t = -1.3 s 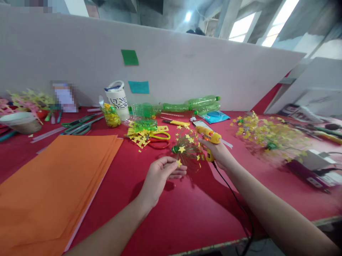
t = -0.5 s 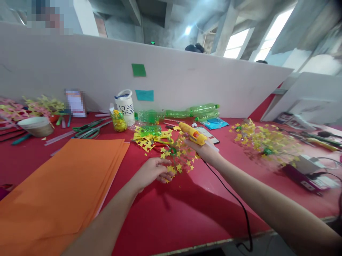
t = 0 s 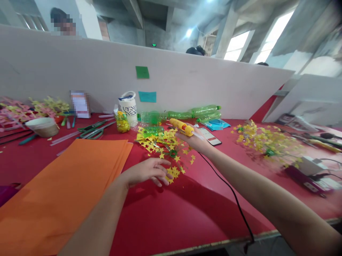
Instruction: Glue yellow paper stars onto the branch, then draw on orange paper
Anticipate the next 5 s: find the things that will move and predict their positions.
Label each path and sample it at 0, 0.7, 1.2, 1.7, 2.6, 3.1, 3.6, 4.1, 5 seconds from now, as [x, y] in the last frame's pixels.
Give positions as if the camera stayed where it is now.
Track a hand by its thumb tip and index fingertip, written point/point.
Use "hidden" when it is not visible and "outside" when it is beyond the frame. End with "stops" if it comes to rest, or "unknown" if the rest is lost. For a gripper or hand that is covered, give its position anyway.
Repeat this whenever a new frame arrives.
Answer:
yellow hot glue gun: [182, 127] [206, 136] [198, 145] [200, 144] [218, 132] [217, 141] [215, 144] [221, 151] [209, 170]
green plastic branch with yellow stars: [173, 151] [176, 144] [172, 154] [172, 151] stops
yellow paper star: hidden hidden hidden hidden hidden hidden hidden [153, 161] [189, 173]
left hand: [168, 176]/[173, 165] [166, 160]/[166, 152] [163, 164]/[164, 154] [154, 159]/[154, 149] [157, 166]/[151, 165] [164, 179]/[163, 177] [162, 171]/[161, 174] [156, 159]/[152, 160] [193, 176]/[190, 178]
right hand: [178, 134]/[176, 128] [198, 139]/[195, 134] [190, 150]/[185, 142] [192, 149]/[189, 141] [208, 137]/[207, 131] [207, 147]/[205, 141] [206, 148]/[202, 145] [205, 155]/[203, 152] [193, 174]/[195, 174]

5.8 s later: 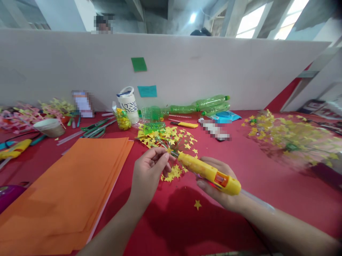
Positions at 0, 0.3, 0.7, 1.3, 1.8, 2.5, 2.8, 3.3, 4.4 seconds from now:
yellow hot glue gun: [208, 172] [207, 172] [207, 173] [206, 173] [206, 173] [214, 162] [212, 166] [213, 160] [196, 163]
yellow paper star: [169, 151] [170, 152] [169, 152] [169, 152] [169, 152] [176, 160] [191, 177] hidden hidden
right hand: [196, 178]/[202, 185] [194, 178]/[203, 185] [194, 179]/[204, 184] [194, 178]/[204, 184] [194, 179]/[204, 185] [198, 169]/[199, 168] [194, 172]/[190, 169] [199, 164]/[199, 165] [188, 168]/[193, 166]

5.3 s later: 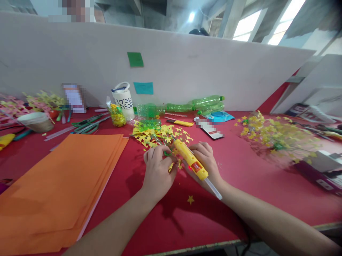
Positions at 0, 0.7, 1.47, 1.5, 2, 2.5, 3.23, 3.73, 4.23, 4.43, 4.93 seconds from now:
yellow hot glue gun: [190, 159] [198, 171] [208, 159] [209, 159] [210, 160] [207, 162] [207, 175] [202, 188] [207, 169] [212, 167] [201, 171]
yellow paper star: [191, 199] [191, 199] [191, 199] [191, 199] hidden hidden [184, 170] [181, 164] [184, 169] [178, 163] [163, 147]
left hand: [175, 162]/[176, 162] [174, 163]/[175, 163] [168, 165]/[172, 160] [167, 166]/[172, 160] [194, 205]/[189, 205] [196, 205]/[190, 208] [178, 174]/[183, 173] [181, 170]/[182, 173] [181, 171]/[184, 175] [175, 164]/[177, 168] [162, 152]/[165, 152]
right hand: [184, 164]/[188, 160] [188, 172]/[190, 168] [197, 160]/[197, 158] [197, 160]/[198, 158] [198, 159]/[197, 158] [197, 163]/[197, 159] [189, 171]/[192, 167] [192, 178]/[193, 177] [190, 168]/[194, 167] [192, 168]/[194, 163] [188, 177]/[193, 179]

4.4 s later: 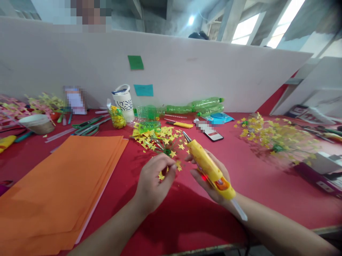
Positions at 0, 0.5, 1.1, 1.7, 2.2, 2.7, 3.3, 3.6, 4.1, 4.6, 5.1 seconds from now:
yellow hot glue gun: [211, 169] [200, 173] [198, 173] [197, 173] [197, 173] [196, 171] [209, 171] [208, 176] [209, 156] [204, 158] [194, 160]
yellow paper star: [177, 164] [163, 149] [162, 150] [162, 150] [162, 150] [162, 150] [183, 178] [182, 178] [178, 168] hidden hidden
left hand: [174, 166]/[176, 170] [161, 154]/[164, 153] [162, 155]/[164, 156] [162, 155]/[164, 156] [162, 155]/[164, 156] [161, 156]/[164, 155] [180, 177]/[182, 183] [181, 177]/[180, 186] [178, 171]/[178, 164] [181, 165]/[181, 164] [179, 163]/[180, 163]
right hand: [191, 170]/[193, 164] [187, 179]/[192, 181] [185, 179]/[188, 180] [186, 179]/[190, 181] [185, 178]/[190, 181] [185, 176]/[194, 181] [187, 173]/[185, 170] [187, 178]/[188, 178] [194, 161]/[196, 159] [192, 164]/[195, 165] [186, 165]/[191, 164]

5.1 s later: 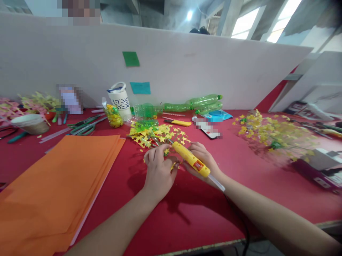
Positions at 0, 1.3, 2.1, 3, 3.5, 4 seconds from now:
yellow hot glue gun: [191, 159] [202, 169] [199, 170] [228, 136] [219, 126] [202, 129]
left hand: [176, 162]/[177, 162] [174, 162]/[178, 161] [174, 163]/[177, 161] [170, 168]/[171, 155] [129, 140]/[127, 137] [138, 145]/[136, 144]
right hand: [183, 164]/[188, 163] [191, 169]/[189, 166] [187, 174]/[188, 168] [201, 143]/[201, 143] [198, 142]/[200, 142] [205, 151]/[202, 145]

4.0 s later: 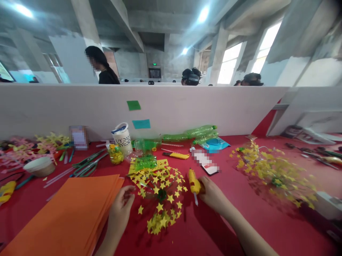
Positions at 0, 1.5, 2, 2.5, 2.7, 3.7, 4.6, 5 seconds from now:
yellow hot glue gun: [194, 183] [187, 198] stops
green plastic branch with yellow stars: [162, 192] [162, 192] [155, 180] [149, 167] [145, 160] [146, 166] [152, 171] [152, 173]
small clear stick with white cap: hidden [193, 144] [185, 172] [191, 160] [175, 181] [166, 191] [168, 185] [169, 184]
right hand: [203, 193]/[199, 187] [194, 149]/[194, 145] [183, 177]/[186, 173] [190, 166]/[192, 161] [180, 184]/[176, 179] [167, 194]/[167, 192] [169, 189]/[170, 186] [172, 187]/[173, 191]

